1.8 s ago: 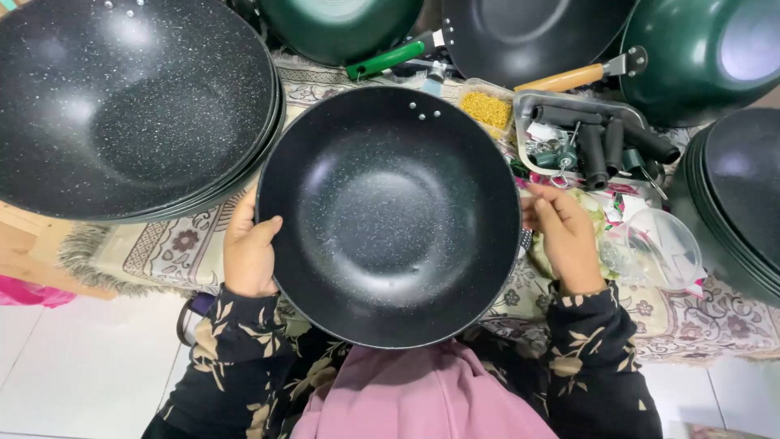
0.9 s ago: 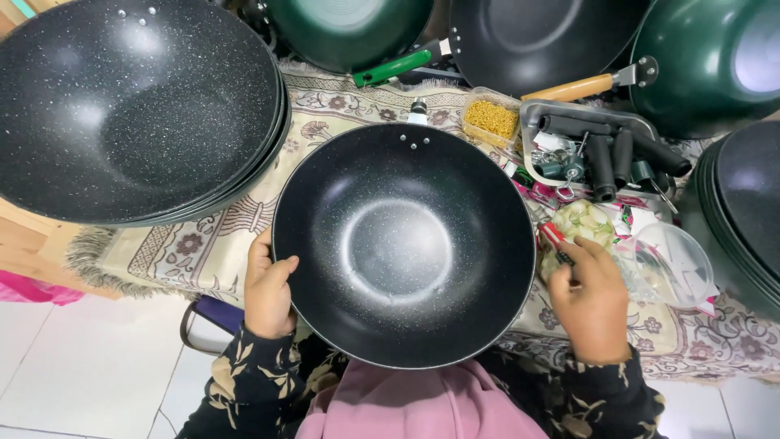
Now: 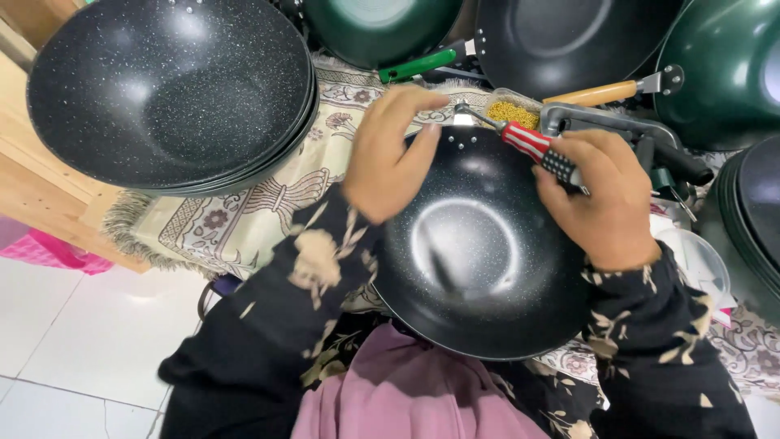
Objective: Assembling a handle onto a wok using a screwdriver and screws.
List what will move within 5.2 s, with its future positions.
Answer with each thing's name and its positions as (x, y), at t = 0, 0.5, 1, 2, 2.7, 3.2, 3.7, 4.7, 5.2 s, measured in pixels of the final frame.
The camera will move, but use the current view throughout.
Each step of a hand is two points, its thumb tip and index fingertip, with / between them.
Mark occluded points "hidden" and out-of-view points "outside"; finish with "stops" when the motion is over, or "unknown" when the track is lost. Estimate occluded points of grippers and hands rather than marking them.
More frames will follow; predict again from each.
stars-and-stripes screwdriver: (531, 144) (531, 141) (509, 153) (506, 152) (494, 152) (490, 150) (497, 160) (492, 152) (494, 148)
left hand: (433, 131)/(446, 102) (434, 117)/(448, 115) (448, 132)/(465, 136) (452, 132)/(469, 135) (448, 133)/(473, 134) (442, 134)/(472, 133) (444, 132)/(471, 135) (456, 138)/(469, 135) (457, 138)/(470, 130)
right hand: (544, 170)/(558, 141) (547, 150)/(575, 130) (516, 164)/(534, 147) (509, 169)/(521, 149) (499, 176)/(505, 154) (503, 180)/(501, 153) (498, 179)/(528, 163) (505, 181)/(498, 153) (504, 168)/(508, 141)

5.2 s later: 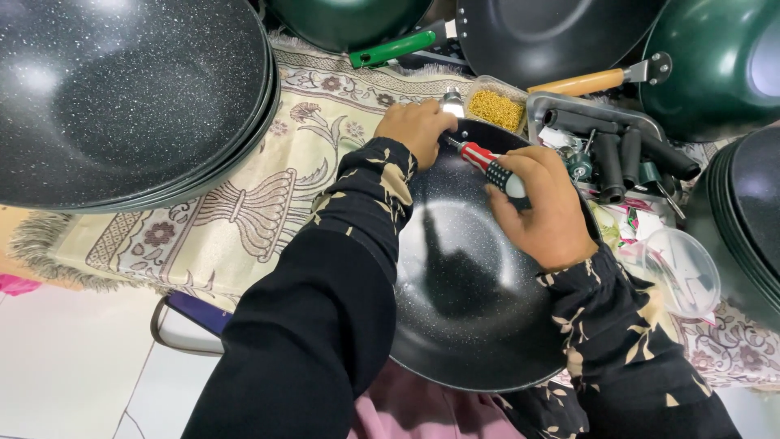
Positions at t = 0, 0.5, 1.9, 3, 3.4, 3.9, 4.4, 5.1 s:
black speckled wok with metal handle bracket: (472, 254) (472, 254) (467, 253) (461, 262) (455, 269) (458, 270) stops
stars-and-stripes screwdriver: (483, 161) (497, 162) (486, 166) (485, 174) (483, 169) (477, 168) (478, 178) (471, 177)
left hand: (433, 138)/(447, 129) (433, 145)/(449, 134) (445, 123)/(450, 128) (438, 135)/(437, 112) (436, 147)/(433, 141) stops
right hand: (493, 183)/(499, 154) (512, 181)/(517, 159) (482, 182)/(496, 172) (486, 204)/(487, 179) (486, 200)/(483, 176) (502, 207)/(484, 172) (486, 205)/(495, 170) (469, 207)/(476, 194)

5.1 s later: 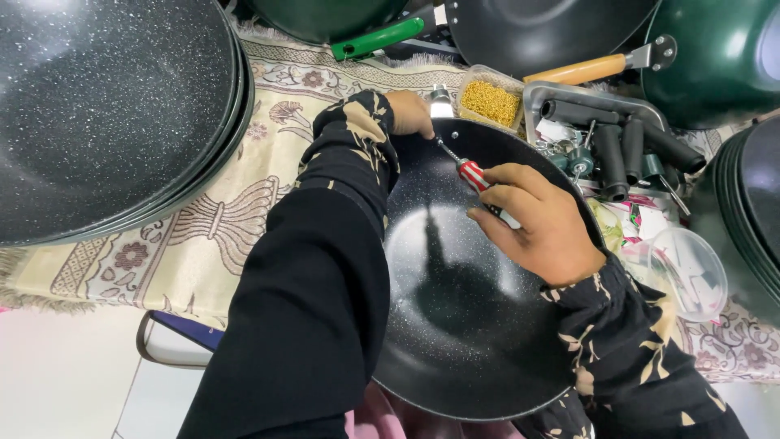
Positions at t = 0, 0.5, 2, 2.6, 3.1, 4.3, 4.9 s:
stars-and-stripes screwdriver: (474, 177) (474, 176) (483, 169) (485, 169) (499, 174) (496, 164) (498, 163)
left hand: (429, 138)/(427, 128) (429, 137)/(427, 128) (426, 132)/(423, 129) (435, 129)/(416, 108) (442, 117)/(456, 123) (445, 121)/(460, 125) (446, 126)/(461, 127)
right hand: (473, 210)/(481, 196) (498, 210)/(486, 179) (500, 200)/(523, 165) (488, 197)/(512, 168) (506, 192)/(530, 170) (500, 197)/(502, 182) (501, 191)/(518, 159)

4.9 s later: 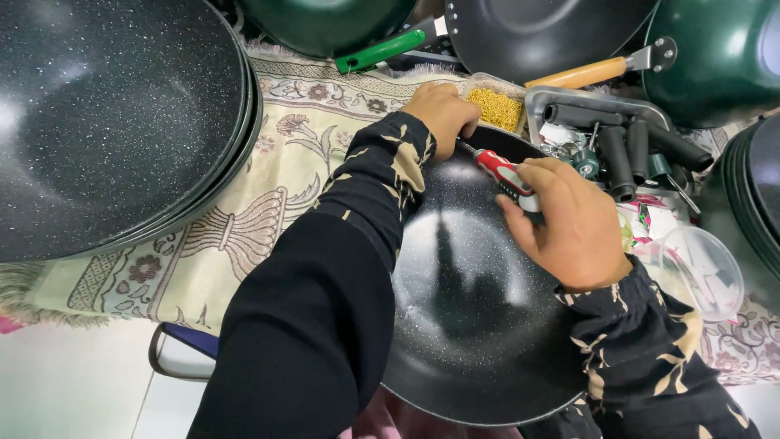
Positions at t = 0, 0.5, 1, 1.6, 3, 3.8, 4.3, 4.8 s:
left hand: (448, 134)/(463, 135) (451, 137)/(462, 134) (443, 129)/(463, 135) (442, 137)/(462, 138) (421, 156)/(436, 132) (428, 147)/(439, 135) stops
right hand: (503, 197)/(518, 165) (503, 189)/(517, 178) (528, 207)/(526, 169) (508, 192)/(539, 164) (503, 192)/(516, 164) (503, 193)/(529, 159) (514, 194)/(522, 170) (523, 198)/(530, 154)

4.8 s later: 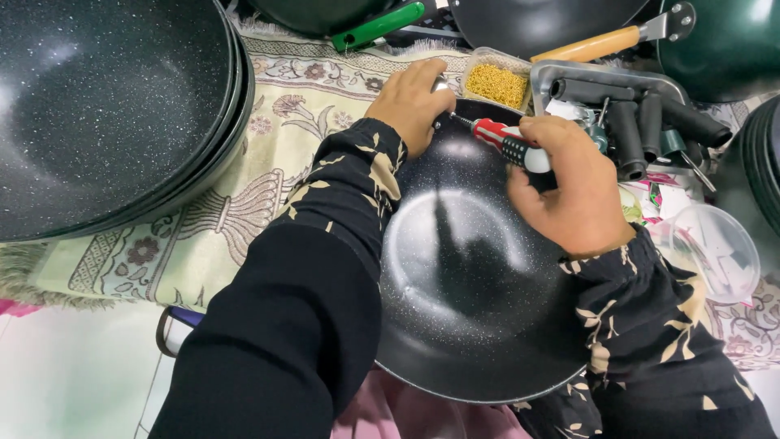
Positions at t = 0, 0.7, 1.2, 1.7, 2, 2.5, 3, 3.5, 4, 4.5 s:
stars-and-stripes screwdriver: (495, 134) (501, 137) (484, 152) (481, 151) (478, 152) (476, 154) (472, 151) stops
left hand: (425, 117)/(442, 109) (420, 125)/(433, 118) (422, 121)/(429, 119) (424, 125)/(433, 119) (429, 121)/(434, 120) (426, 127)/(436, 118) (406, 117)/(438, 104) (413, 114)/(435, 109) (421, 123)/(438, 116) (421, 124)/(435, 119)
right hand: (521, 172)/(526, 123) (517, 162)/(549, 128) (499, 188)/(519, 148) (495, 186)/(516, 148) (488, 189)/(510, 150) (484, 192)/(495, 149) (498, 192)/(485, 160) (511, 191)/(491, 151) (502, 185)/(494, 139) (488, 176)/(508, 138)

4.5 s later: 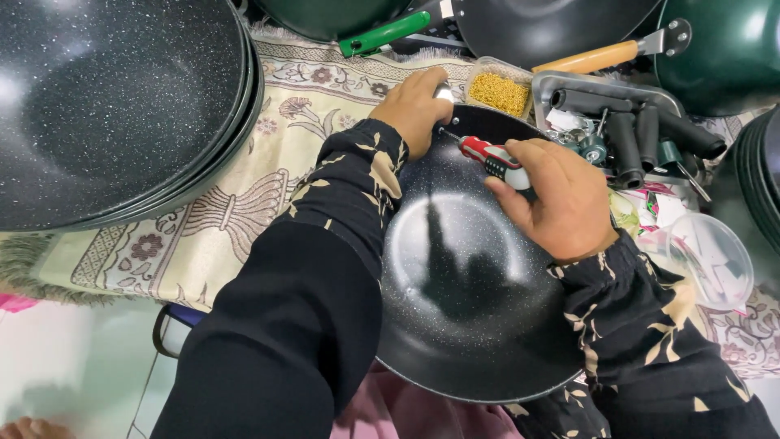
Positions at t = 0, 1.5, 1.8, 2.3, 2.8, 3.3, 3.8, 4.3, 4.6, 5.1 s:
right hand: (492, 180)/(511, 143) (495, 179)/(527, 162) (495, 179)/(528, 163) (497, 174)/(512, 150) (509, 191)/(514, 159) (493, 191)/(494, 170) (486, 194)/(487, 173) (481, 190)/(483, 174) (476, 192)/(484, 171) (480, 180)/(502, 154)

